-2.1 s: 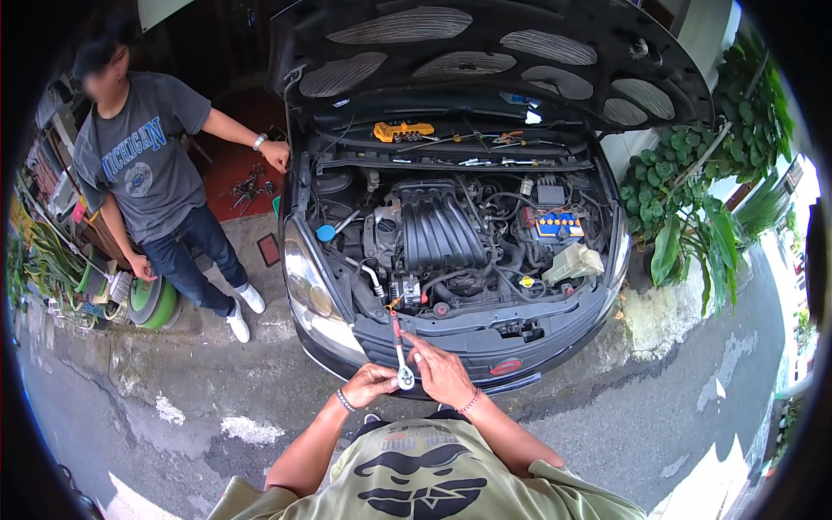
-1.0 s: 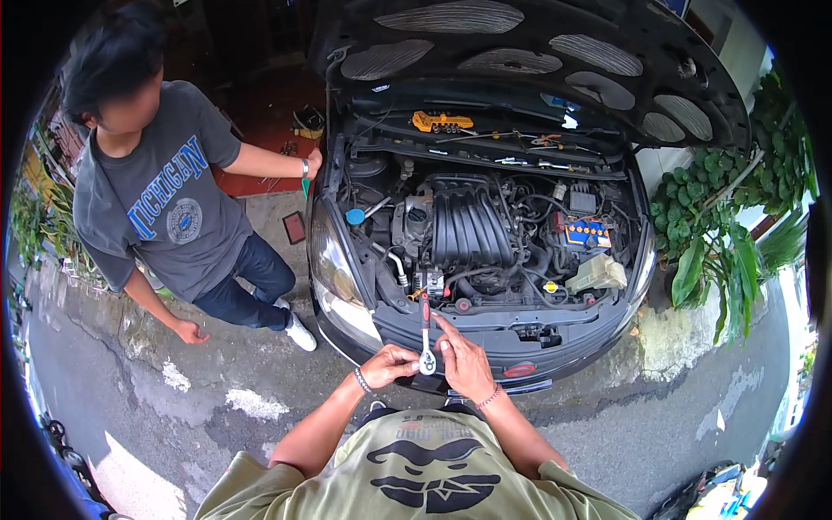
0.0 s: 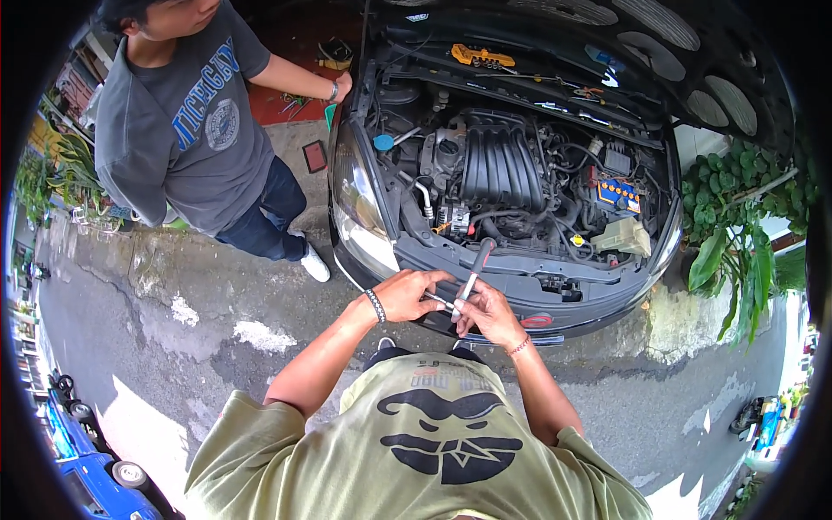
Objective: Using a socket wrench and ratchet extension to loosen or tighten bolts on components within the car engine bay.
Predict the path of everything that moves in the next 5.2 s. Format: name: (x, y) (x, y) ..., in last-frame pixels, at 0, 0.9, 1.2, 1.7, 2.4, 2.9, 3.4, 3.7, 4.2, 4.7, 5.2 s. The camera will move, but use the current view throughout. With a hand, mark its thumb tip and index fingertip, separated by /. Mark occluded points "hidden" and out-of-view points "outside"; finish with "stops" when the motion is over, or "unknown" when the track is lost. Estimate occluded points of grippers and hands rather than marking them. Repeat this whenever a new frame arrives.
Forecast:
ratchet wrench with red-black handle and extension: (469, 283) (471, 306) (501, 244) (476, 210) (473, 212) (473, 226) (464, 221) (475, 228) (463, 217) stops
left hand: (441, 305)/(447, 282) (438, 255)/(441, 257) (444, 218)/(445, 213) (456, 207)/(458, 214) (457, 210)/(460, 216) (457, 216)/(456, 223) (461, 226)/(459, 232) (452, 225)/(455, 235) (452, 219)/(455, 224) (452, 215)/(459, 219) (456, 214)/(462, 216)
right hand: (457, 302)/(457, 295) (473, 298)/(470, 303) (515, 233)/(508, 240) (479, 199)/(477, 207) (477, 200)/(474, 207) (475, 212)/(473, 220) (461, 200)/(462, 207) (487, 203)/(479, 209) (464, 199)/(467, 189) (461, 220)/(471, 195) (462, 221)/(463, 211)

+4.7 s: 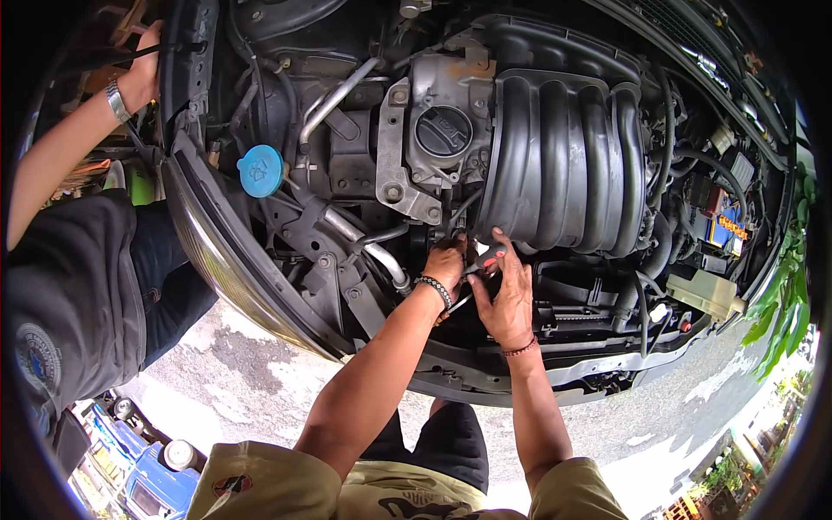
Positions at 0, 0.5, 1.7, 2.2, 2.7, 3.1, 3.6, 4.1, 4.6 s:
ratchet wrench with red-black handle and extension: (478, 265) (480, 262) (499, 271) (478, 260) (475, 260) (463, 258) (490, 277) (454, 255) (492, 262)
left hand: (462, 232)/(473, 242) (468, 236)/(479, 241) (461, 235)/(466, 249) (458, 233)/(468, 245) (479, 233)/(481, 251) (456, 239)/(460, 248) (462, 237)/(478, 245) (457, 236)/(467, 245) (460, 225)/(484, 235)
right hand: (476, 280)/(502, 234) (477, 276)/(482, 259) (545, 243)/(526, 267) (493, 228)/(484, 270) (474, 228)/(475, 269) (447, 233)/(448, 265) (502, 252)/(505, 257) (439, 264)/(451, 249) (513, 251)/(510, 263)

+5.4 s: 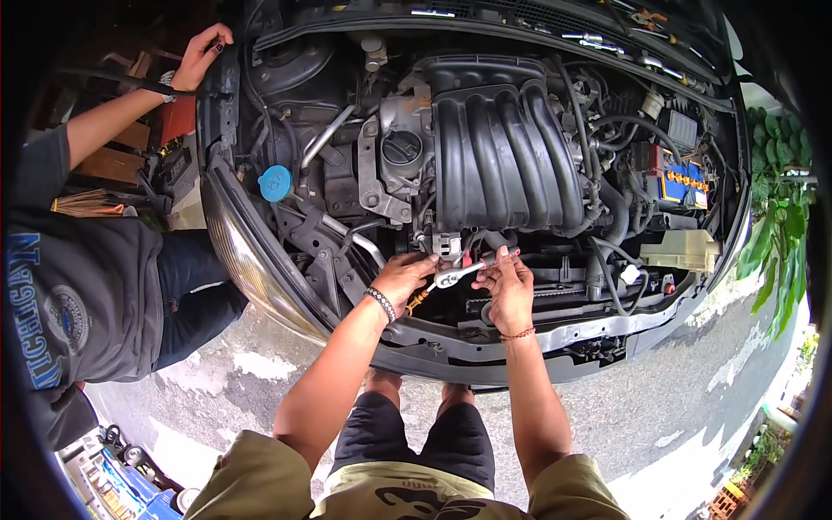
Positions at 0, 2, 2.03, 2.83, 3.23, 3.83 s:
ratchet wrench with red-black handle and extension: (473, 268) (602, 272) (602, 270) (571, 256) (575, 260) (591, 250)
left hand: (436, 252)/(442, 262) (547, 242)/(555, 216) (546, 242)/(554, 216) (556, 227)/(547, 226) (561, 241)/(558, 235) (562, 233)/(562, 235)
right hand: (506, 248)/(491, 263) (584, 279)/(592, 289) (582, 278)/(590, 288) (567, 256)/(574, 267) (568, 248)/(571, 261) (601, 229)/(602, 237)

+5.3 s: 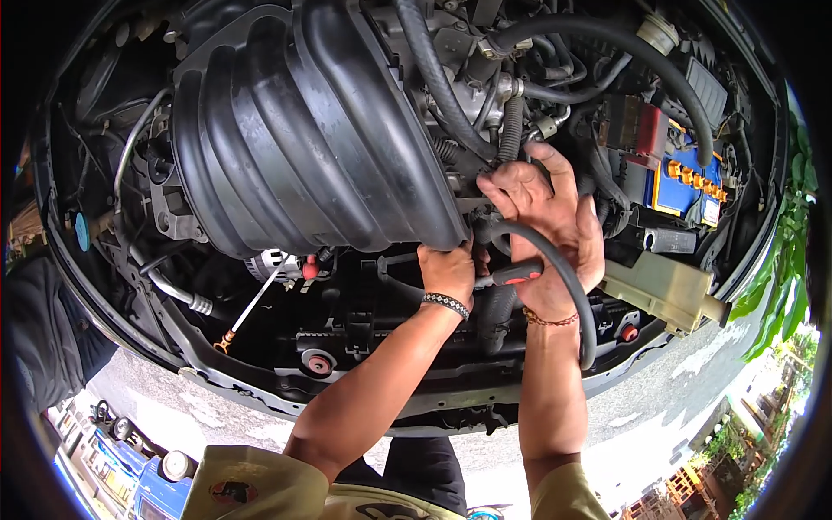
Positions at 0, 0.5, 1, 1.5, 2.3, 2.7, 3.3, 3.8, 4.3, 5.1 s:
ratchet wrench with red-black handle and extension: (501, 277) (461, 279) (477, 281) (499, 277) (500, 271) (489, 248) (500, 265) (488, 333) (533, 389) (491, 480)
loose black rubber hose: (571, 279) (486, 320) (538, 323) (536, 320) (612, 230) stops
left hand: (472, 228)/(476, 240) (460, 233)/(462, 238) (464, 235)/(463, 236) (475, 234)/(476, 237) (473, 227)/(479, 237) (467, 217)/(468, 214) (460, 244)/(465, 225) (444, 236)/(447, 217) (453, 205)/(444, 221) (364, 417)/(403, 408)
right hand: (610, 204)/(545, 150) (540, 213)/(448, 162) (466, 307)/(491, 304) (503, 269)/(512, 272) (505, 273)/(515, 273) (481, 257)/(490, 264) (503, 265)/(490, 279) (501, 330)/(489, 330) (548, 390)/(530, 380) (533, 496)/(485, 483)

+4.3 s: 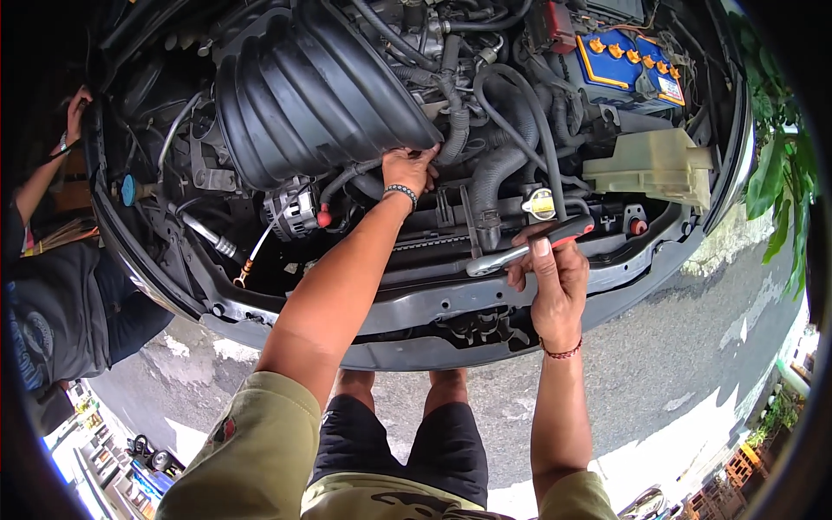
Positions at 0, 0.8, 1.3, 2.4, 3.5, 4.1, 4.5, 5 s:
ratchet wrench with red-black handle and extension: (525, 248) (496, 354) (394, 426) (392, 181) (395, 192) (398, 203) (389, 199) (395, 189)
left hand: (437, 144)/(433, 162) (351, 288)/(393, 285) (302, 349)/(319, 340) (363, 168)/(373, 168) (370, 178)/(381, 181) (372, 188)/(377, 185) (378, 189)/(387, 193) (386, 186)/(391, 179)
right hand: (538, 240)/(521, 245) (544, 344)/(485, 348) (370, 463)/(378, 420) (378, 180)/(387, 188) (406, 141)/(401, 167) (407, 155)/(412, 188) (382, 150)/(402, 182) (380, 146)/(393, 160)

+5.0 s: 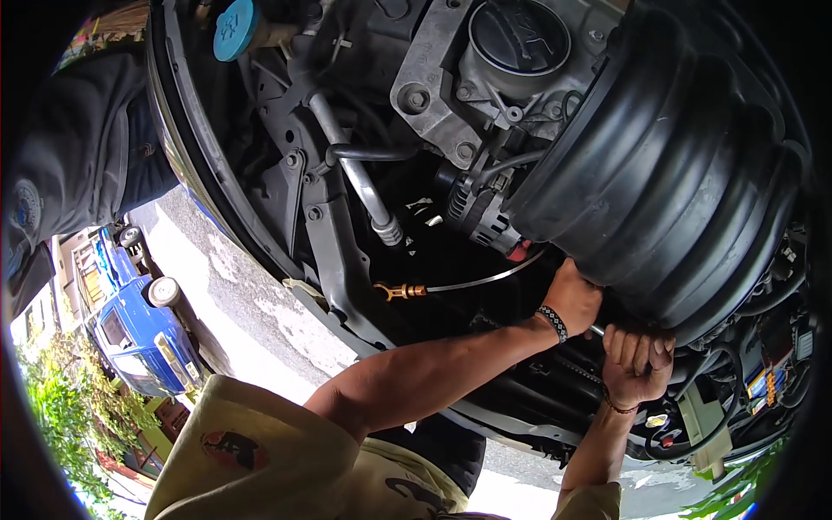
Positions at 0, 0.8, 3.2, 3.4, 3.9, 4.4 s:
ratchet wrench with red-black handle and extension: (616, 337) (611, 331) (608, 284) (603, 311) (599, 304) (612, 316)
left hand: (597, 282)/(603, 275) (603, 257)/(609, 272) (612, 228)/(611, 235) (614, 232)/(611, 239) (610, 225)/(608, 228) (611, 232)/(605, 238)
right hand: (659, 345)/(651, 360) (639, 322)/(627, 332) (595, 275)/(609, 274) (600, 272)/(597, 269) (600, 272)/(594, 267) (597, 278)/(596, 274)

